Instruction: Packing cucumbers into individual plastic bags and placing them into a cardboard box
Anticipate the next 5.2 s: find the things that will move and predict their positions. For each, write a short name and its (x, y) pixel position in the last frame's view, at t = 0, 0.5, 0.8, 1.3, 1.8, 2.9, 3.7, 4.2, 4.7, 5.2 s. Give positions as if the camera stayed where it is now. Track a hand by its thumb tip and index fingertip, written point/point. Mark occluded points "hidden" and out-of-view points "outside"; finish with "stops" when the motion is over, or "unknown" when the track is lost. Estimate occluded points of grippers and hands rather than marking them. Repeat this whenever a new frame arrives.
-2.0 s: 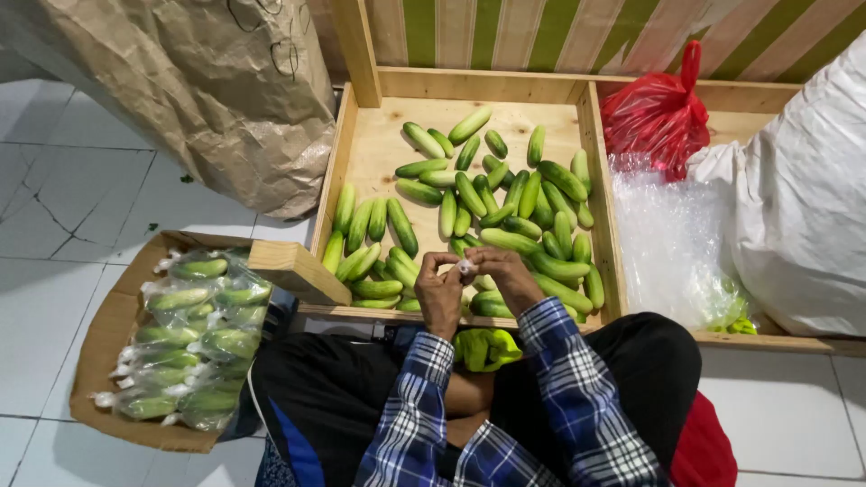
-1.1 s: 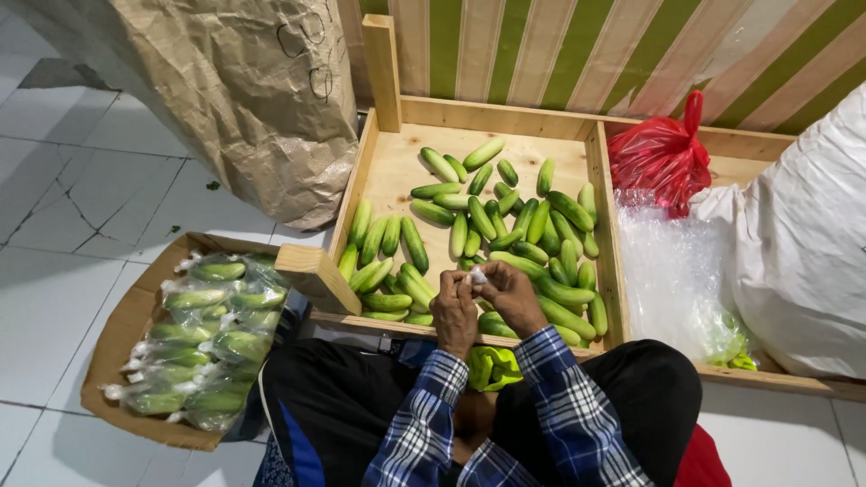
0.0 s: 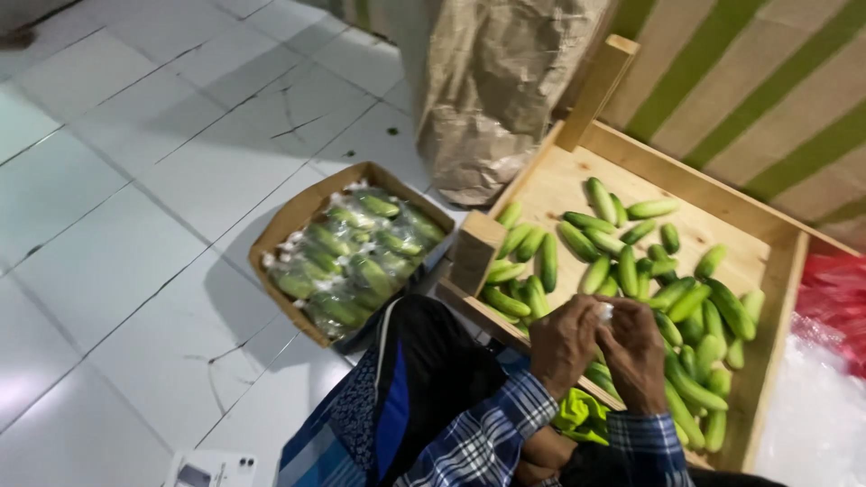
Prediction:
cucumber in a knotted clear bag: (602, 319) (473, 302) (369, 284) (314, 281) (308, 270) (322, 271) stops
left hand: (598, 308)/(600, 309) (425, 259)/(432, 260) (322, 250)/(329, 254) (286, 249)/(287, 250) (301, 271)/(289, 254) (362, 260)/(361, 252) (578, 332)/(584, 320) (576, 336)/(584, 323) (568, 333)/(574, 325) (590, 349)/(602, 317)
right hand: (596, 323)/(606, 306) (488, 324)/(489, 303) (378, 287)/(390, 278) (337, 282)/(345, 286) (331, 273)/(341, 270) (384, 278)/(380, 266) (598, 333)/(599, 325) (573, 308)/(600, 288) (582, 313)/(591, 297) (606, 320)/(591, 324)

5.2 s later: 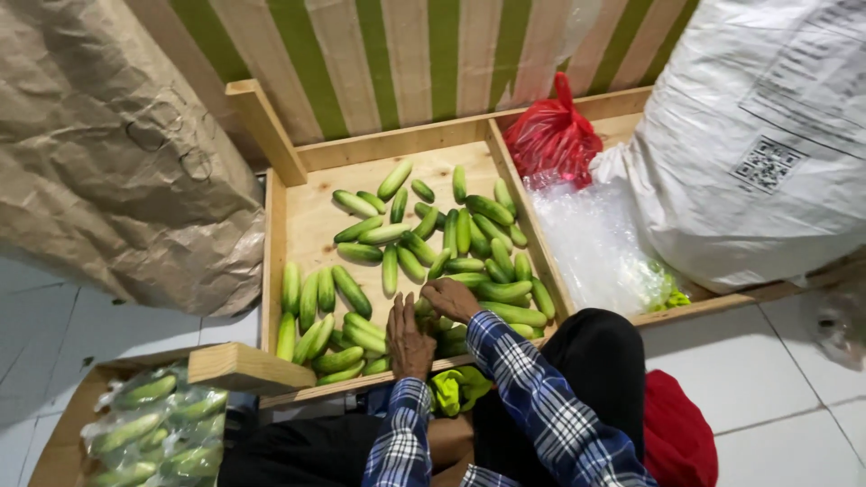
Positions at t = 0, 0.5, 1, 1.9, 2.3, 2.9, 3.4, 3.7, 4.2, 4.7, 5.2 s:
neon yellow cloth: (459, 388) (459, 388) (468, 381) (471, 346) (398, 393) (408, 402) (420, 328) (421, 401) (426, 330) (419, 350) (424, 412)
green cucumber with a pale tip: hidden (410, 308) (396, 311) (369, 329) (401, 341) (400, 357) (435, 384) (407, 364) (426, 377) (427, 387) (399, 374)
left hand: (426, 322)/(411, 293) (420, 317)/(399, 300) (409, 314)/(387, 307) (354, 327)/(359, 313) (385, 358)/(388, 335) (383, 356)/(384, 333) (416, 366)/(415, 340) (384, 361)/(396, 343) (398, 359)/(418, 337) (406, 362)/(420, 349) (372, 367)/(412, 361)
right hand: (420, 289)/(418, 299) (429, 286)/(437, 297) (446, 396)/(451, 392) (489, 349)/(502, 329) (412, 423)/(396, 397) (438, 418)/(423, 391) (437, 329)/(431, 302) (426, 436)/(424, 403) (432, 345)/(431, 313) (442, 365)/(428, 343) (442, 435)/(429, 408)

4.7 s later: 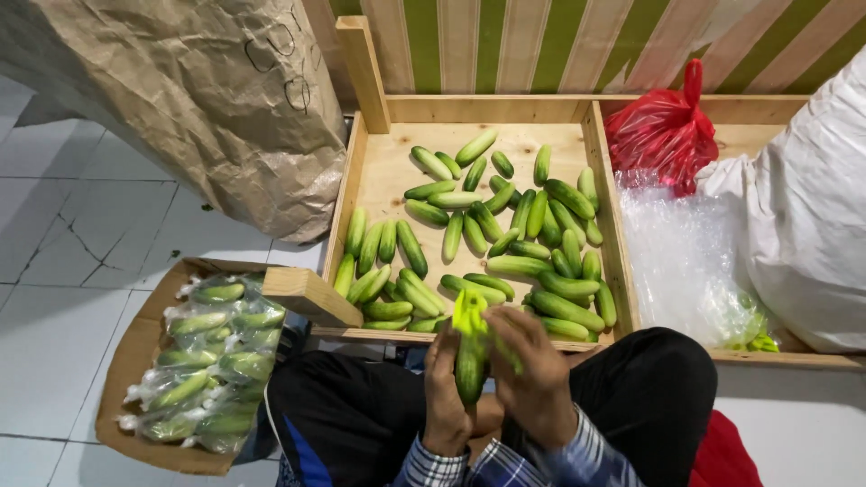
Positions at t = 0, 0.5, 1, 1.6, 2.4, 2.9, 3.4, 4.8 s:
neon yellow cloth: (478, 319) (467, 380) (477, 301) (472, 294) (475, 311) (473, 379) (533, 345) (519, 350)
green cucumber with a pale tip: (471, 357) (447, 337) (463, 358) (474, 359) (473, 359) (466, 337) (439, 343) (439, 341)
left hand: (456, 327)/(472, 319) (422, 324)/(461, 328) (439, 332)/(457, 313) (454, 329)/(476, 328) (454, 324)/(459, 312) (444, 323)/(472, 314) (421, 314)/(445, 302) (425, 312)/(448, 304)
right hand: (494, 340)/(486, 315) (477, 406)/(471, 377) (482, 321)/(480, 290) (485, 315)/(483, 294) (482, 318)/(478, 291) (486, 405)/(479, 379) (548, 345)/(545, 341) (531, 324)/(539, 307)

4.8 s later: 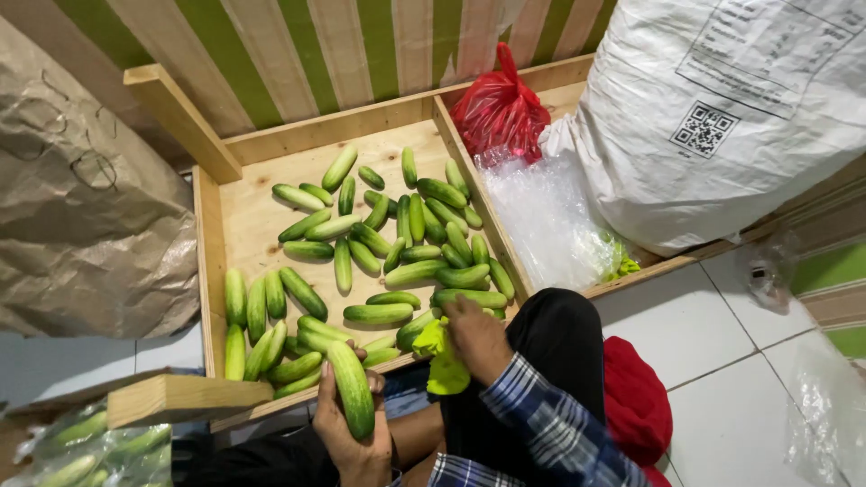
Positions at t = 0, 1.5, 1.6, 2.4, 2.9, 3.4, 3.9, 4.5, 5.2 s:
green cucumber with a pale tip: (352, 390) (345, 394) (344, 394) (368, 384) (349, 381) (366, 365) (422, 309) (411, 304) (399, 324)
clear plastic bag: hidden (548, 254) (550, 255) (487, 223) (369, 312) (344, 305) (375, 324) (368, 342) (379, 362)
left hand: (326, 366)/(350, 347) (319, 368)/(345, 352) (318, 368)/(344, 351) (342, 360)/(363, 333) (322, 357)/(344, 329) (351, 352)/(344, 323) (352, 341)/(320, 320) (374, 330)/(375, 328) (375, 345)/(379, 337)
right hand: (444, 328)/(446, 309) (555, 232)/(564, 225) (562, 224)/(562, 224) (510, 203)/(501, 201) (405, 313)/(392, 316) (367, 378)/(369, 349) (425, 311)/(416, 297) (410, 332)/(400, 298) (373, 363)/(379, 319)

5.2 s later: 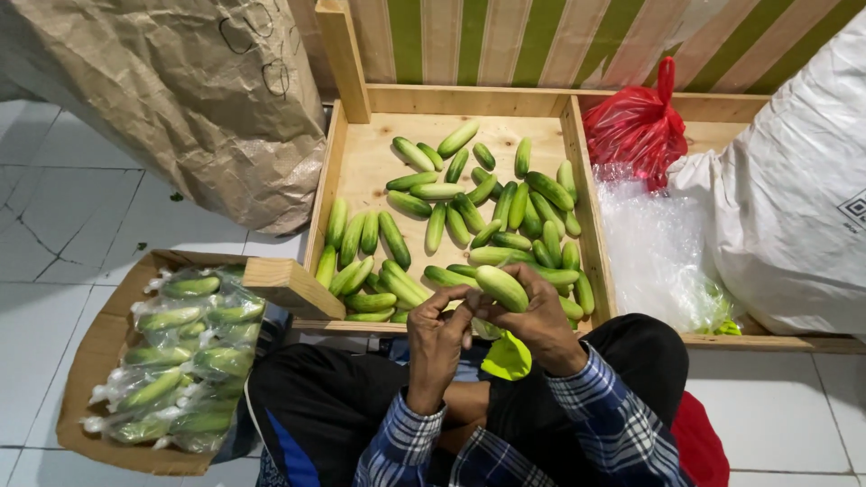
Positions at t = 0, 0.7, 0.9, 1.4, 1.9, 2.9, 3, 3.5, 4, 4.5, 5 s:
green cucumber with a pale tip: (502, 288) (502, 281) (507, 290) (504, 302) (505, 299) (491, 312) (492, 316) (504, 312) (512, 323) (507, 323) (495, 310)
clear plastic bag: (474, 315) (480, 304) (479, 301) (490, 298) (493, 298) (492, 302) (492, 306) (506, 305) (514, 316) (509, 316) (495, 303)
left hand: (477, 298)/(480, 293) (460, 286)/(468, 281) (457, 280)/(460, 276) (477, 280)/(478, 281) (475, 279)/(477, 282) (472, 273)/(471, 285) (473, 279)/(475, 289) (485, 297)/(493, 297) (502, 295)/(495, 295) (499, 294)/(489, 293) (455, 287)/(464, 280)
right hand: (467, 314)/(484, 278) (499, 297)/(508, 261) (517, 311)/(509, 271) (498, 324)/(487, 284) (499, 323)/(497, 263) (519, 309)/(518, 302) (514, 305)/(517, 306) (535, 295)/(543, 297) (546, 302)/(550, 307) (533, 293)/(528, 279) (529, 286)/(525, 273)

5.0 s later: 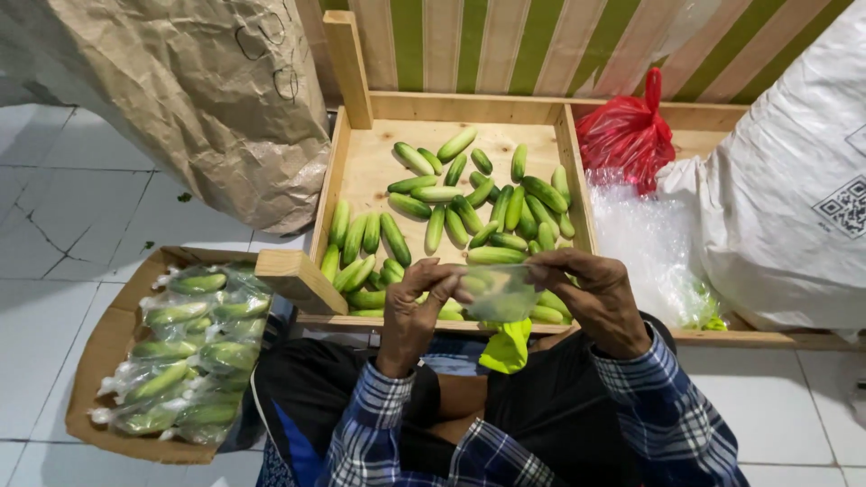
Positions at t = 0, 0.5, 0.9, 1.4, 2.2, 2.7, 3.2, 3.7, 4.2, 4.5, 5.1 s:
clear plastic bag: (497, 291) (500, 297) (500, 298) (497, 292) (500, 304) (497, 287) (500, 292) (500, 299) (501, 273) (501, 296) (513, 279)
left hand: (458, 276)/(467, 270) (491, 288)/(486, 275) (494, 279)/(497, 273) (484, 270)/(481, 269) (513, 277)/(505, 266) (497, 272)/(495, 267) (509, 269)/(510, 269) (502, 266)/(502, 252) (495, 261)/(498, 251) (503, 267)/(507, 258) (506, 276)/(513, 261)
right hand: (529, 275)/(525, 263) (516, 273)/(514, 261) (508, 279)/(509, 264) (501, 271)/(505, 266) (496, 280)/(502, 268) (514, 264)/(522, 262) (519, 276)/(517, 267) (517, 263)/(517, 255) (515, 271)/(509, 252) (511, 271)/(517, 239) (514, 261)/(518, 254)

